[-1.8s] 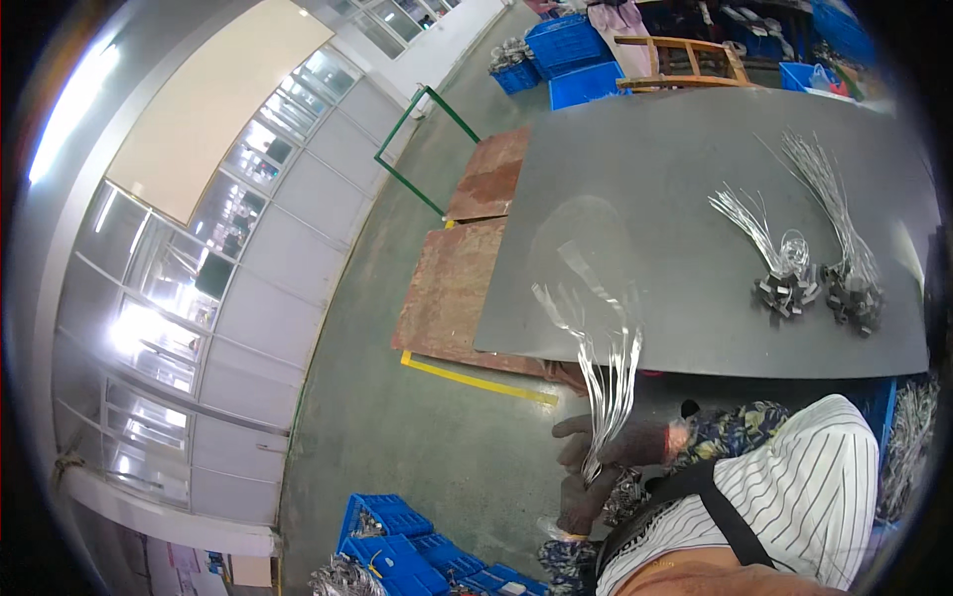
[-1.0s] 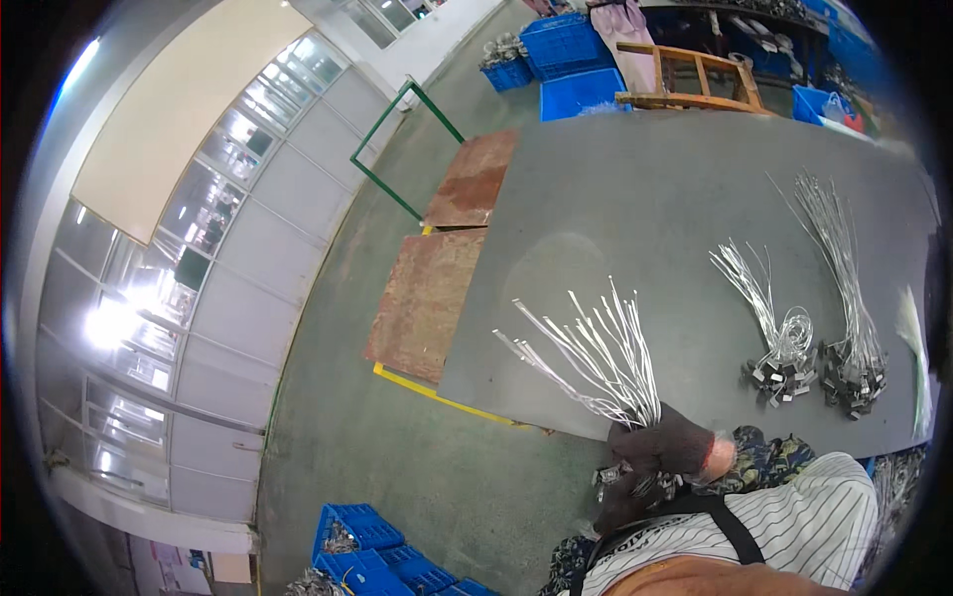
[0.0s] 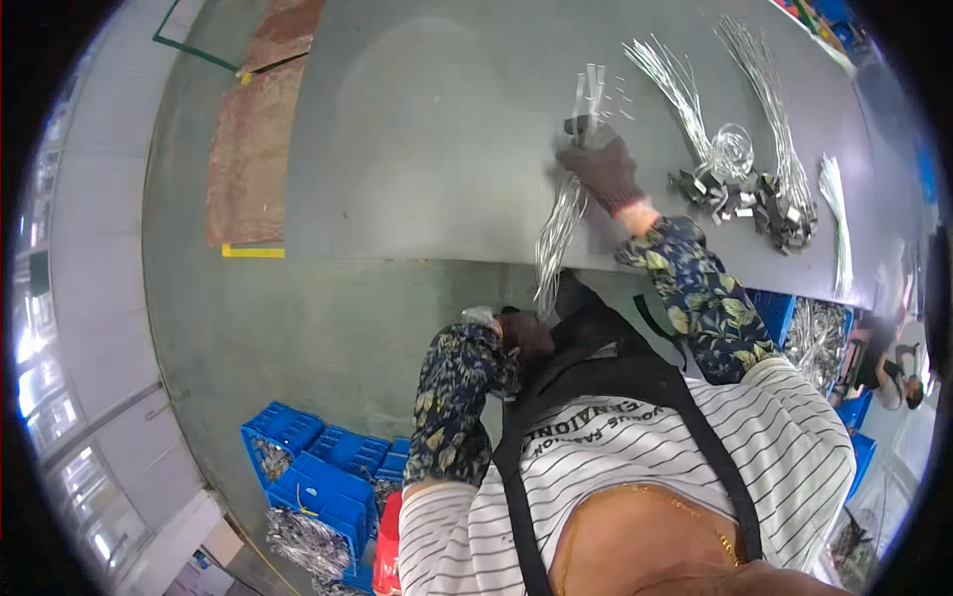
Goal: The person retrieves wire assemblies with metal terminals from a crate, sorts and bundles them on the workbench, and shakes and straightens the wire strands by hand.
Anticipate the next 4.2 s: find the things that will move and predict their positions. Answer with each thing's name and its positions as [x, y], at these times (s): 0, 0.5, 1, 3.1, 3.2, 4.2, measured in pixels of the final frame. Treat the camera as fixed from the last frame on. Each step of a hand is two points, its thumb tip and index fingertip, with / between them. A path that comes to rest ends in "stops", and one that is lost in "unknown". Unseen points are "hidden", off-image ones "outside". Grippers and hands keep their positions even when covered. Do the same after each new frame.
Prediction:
bundle of silver wires with metal terminals: [563, 221] [576, 244] [603, 170] [521, 65] stops
bundle of bent silver wires with metal terminals: [706, 149] [706, 149] [706, 149] [648, 167] [647, 168] [614, 187]
left hand: [544, 340]/[550, 342] [507, 319]/[496, 314] [553, 296]/[559, 281] [730, 168]/[727, 149] [730, 169]/[726, 151] [693, 173]/[701, 172]
right hand: [563, 152]/[575, 129] [579, 173]/[588, 184] [567, 207]/[557, 209] [739, 215]/[748, 211] [739, 216]/[749, 212] [708, 201]/[697, 189]

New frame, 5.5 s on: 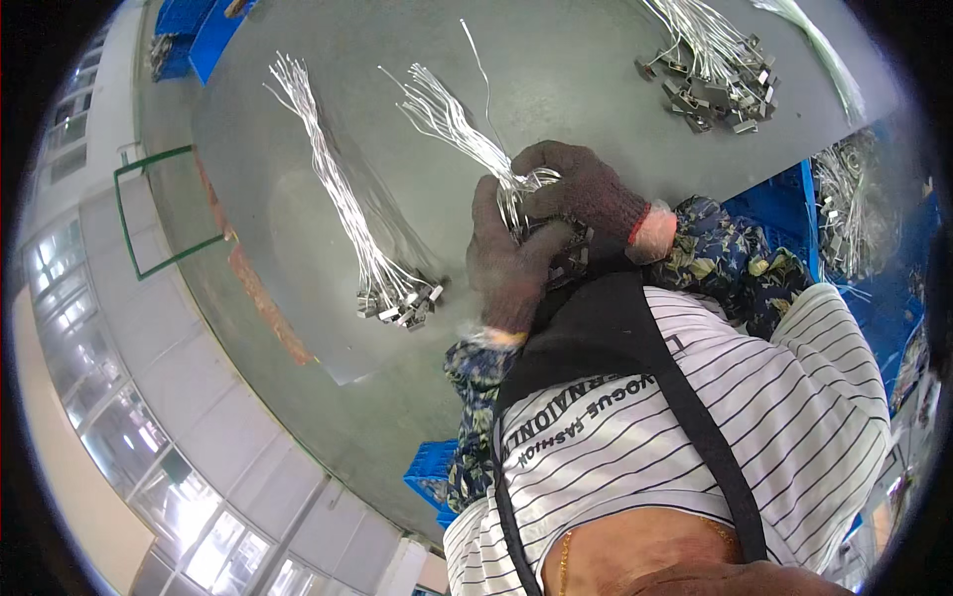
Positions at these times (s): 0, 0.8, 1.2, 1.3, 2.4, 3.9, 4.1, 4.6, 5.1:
bundle of bent silver wires with metal terminals: [509, 179] [518, 179] [515, 172] [515, 170] [514, 317] [559, 297] [556, 298] [577, 308] [579, 272]
left hand: [536, 222]/[500, 183] [535, 228]/[489, 181] [566, 227]/[511, 158] [561, 226]/[518, 149] [586, 312]/[551, 324] [588, 320]/[579, 329] [595, 282]/[589, 288] [582, 257]/[546, 273] [580, 244]/[558, 244]
right hand: [540, 205]/[524, 175] [559, 204]/[536, 180] [567, 248]/[530, 205] [572, 255]/[530, 209] [559, 302]/[530, 302] [581, 279]/[577, 294] [576, 268]/[574, 274] [589, 269]/[575, 272] [590, 270]/[578, 273]

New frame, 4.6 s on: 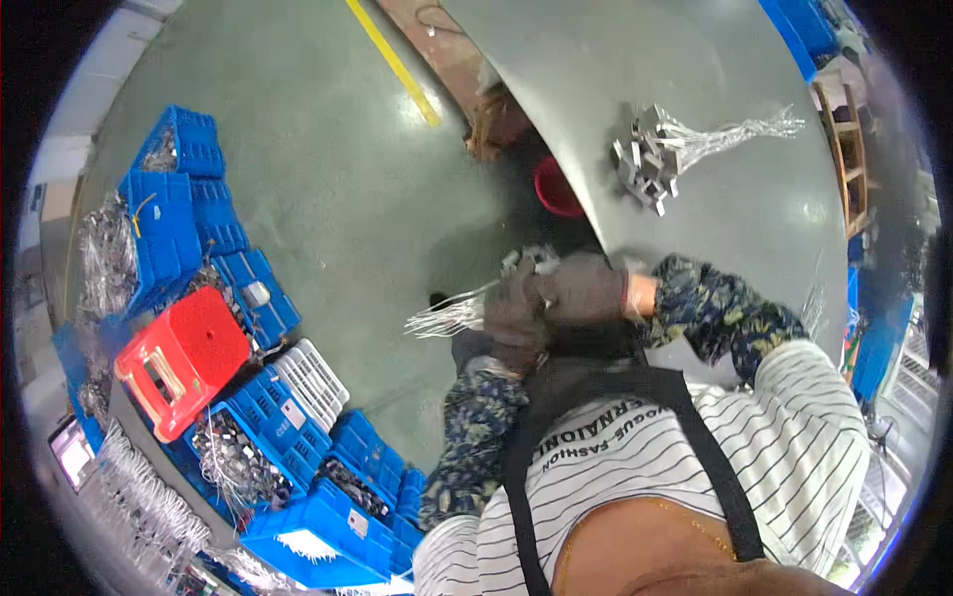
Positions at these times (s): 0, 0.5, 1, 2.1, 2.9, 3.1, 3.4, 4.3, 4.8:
bundle of bent silver wires with metal terminals: [491, 302] [521, 295] [472, 310] [393, 370] [188, 323] [265, 290] [231, 314] [326, 380] [306, 276]
left hand: [553, 300]/[532, 260] [541, 291]/[537, 266] [527, 298]/[531, 274] [356, 328]/[353, 314] [309, 329]/[301, 330] [330, 325]/[320, 324] [323, 311]/[314, 310] [288, 335]/[286, 338] [341, 302]/[340, 301]
right hand: [554, 312]/[542, 295] [546, 312]/[534, 297] [516, 354]/[538, 325] [445, 453]/[449, 430] [502, 390]/[503, 362] [359, 403]/[351, 355] [298, 422]/[280, 376] [374, 461]/[378, 430] [336, 409]/[334, 349]

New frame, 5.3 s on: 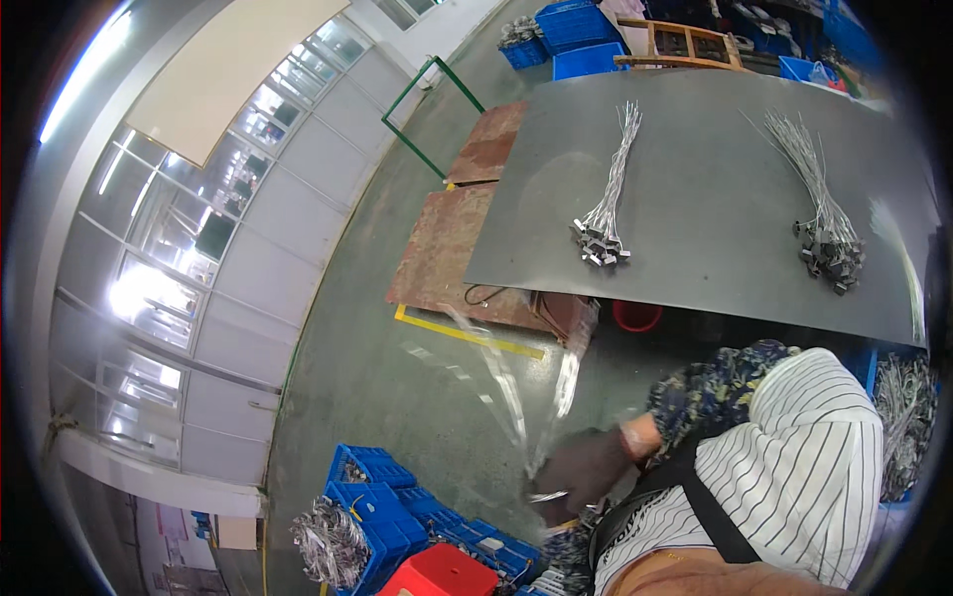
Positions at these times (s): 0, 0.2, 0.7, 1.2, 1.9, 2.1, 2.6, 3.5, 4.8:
bundle of bent silver wires with metal terminals: [533, 462] [476, 445] [514, 481] [659, 356] [717, 271] [744, 247] [739, 277] [697, 336] [630, 210]
left hand: [561, 463]/[562, 469] [522, 454]/[526, 458] [530, 488]/[526, 483] [654, 457]/[647, 449] [714, 344]/[707, 339] [721, 326]/[717, 317] [696, 370]/[698, 370] [633, 383]/[624, 382] [627, 280]/[607, 271]
right hand: [569, 507]/[556, 498] [538, 520]/[530, 516] [651, 396]/[661, 367] [650, 352]/[608, 350] [686, 208]/[679, 218] [713, 186]/[705, 190] [733, 234]/[732, 205] [717, 253]/[729, 263] [612, 235]/[603, 228]

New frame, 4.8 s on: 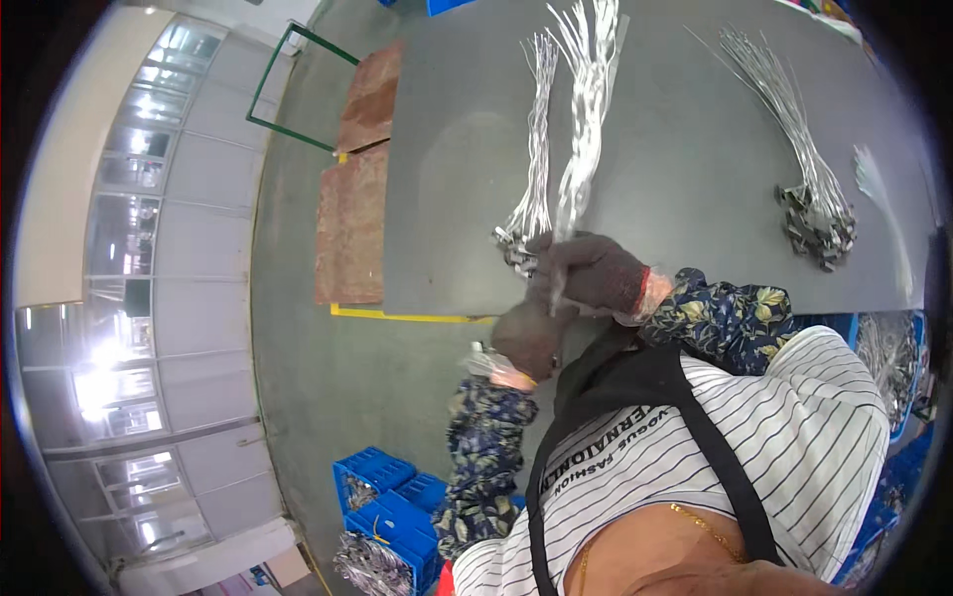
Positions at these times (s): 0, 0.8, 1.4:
bundle of silver wires with metal terminals: [538, 167] [563, 155] [444, 173]
bundle of bent silver wires with metal terminals: [567, 221] [565, 143] [443, 163]
left hand: [579, 315]/[550, 299] [550, 191]/[515, 189] [528, 196]/[515, 172]
right hand: [552, 272]/[536, 260] [545, 201]/[540, 199] [547, 275]/[526, 242]

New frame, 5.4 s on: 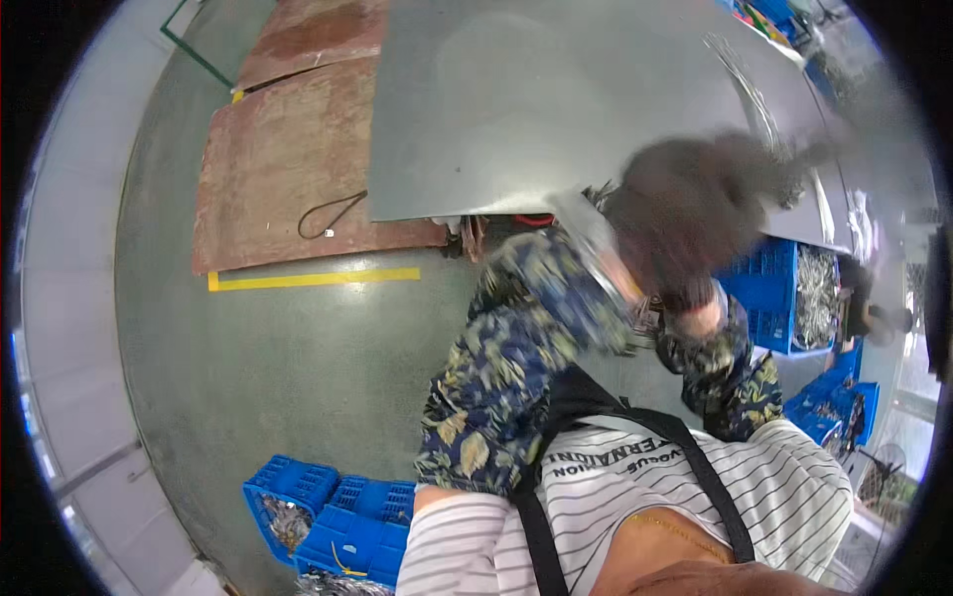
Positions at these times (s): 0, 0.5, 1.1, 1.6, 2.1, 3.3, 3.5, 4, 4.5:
bundle of silver wires with metal terminals: [730, 186] [629, 169] [602, 175] [568, 246] [546, 274] [566, 257] [662, 181] [599, 201] [584, 244]
bundle of bent silver wires with metal terminals: [730, 186] [629, 169] [602, 175] [568, 246] [546, 274] [566, 257] [662, 181] [599, 201] [584, 244]
left hand: [702, 196]/[700, 166] [668, 203]/[658, 208] [630, 199]/[641, 200] [598, 270]/[596, 268] [567, 262]/[574, 259] [581, 272]/[581, 267] [676, 206]/[676, 207] [633, 235]/[628, 240] [607, 260]/[609, 265]
right hand: [607, 234]/[590, 230] [586, 289]/[581, 253] [584, 258]/[578, 235] [562, 332]/[562, 329] [553, 324]/[549, 315] [560, 346]/[559, 342] [601, 259]/[597, 259] [581, 293]/[568, 280] [577, 341]/[566, 332]

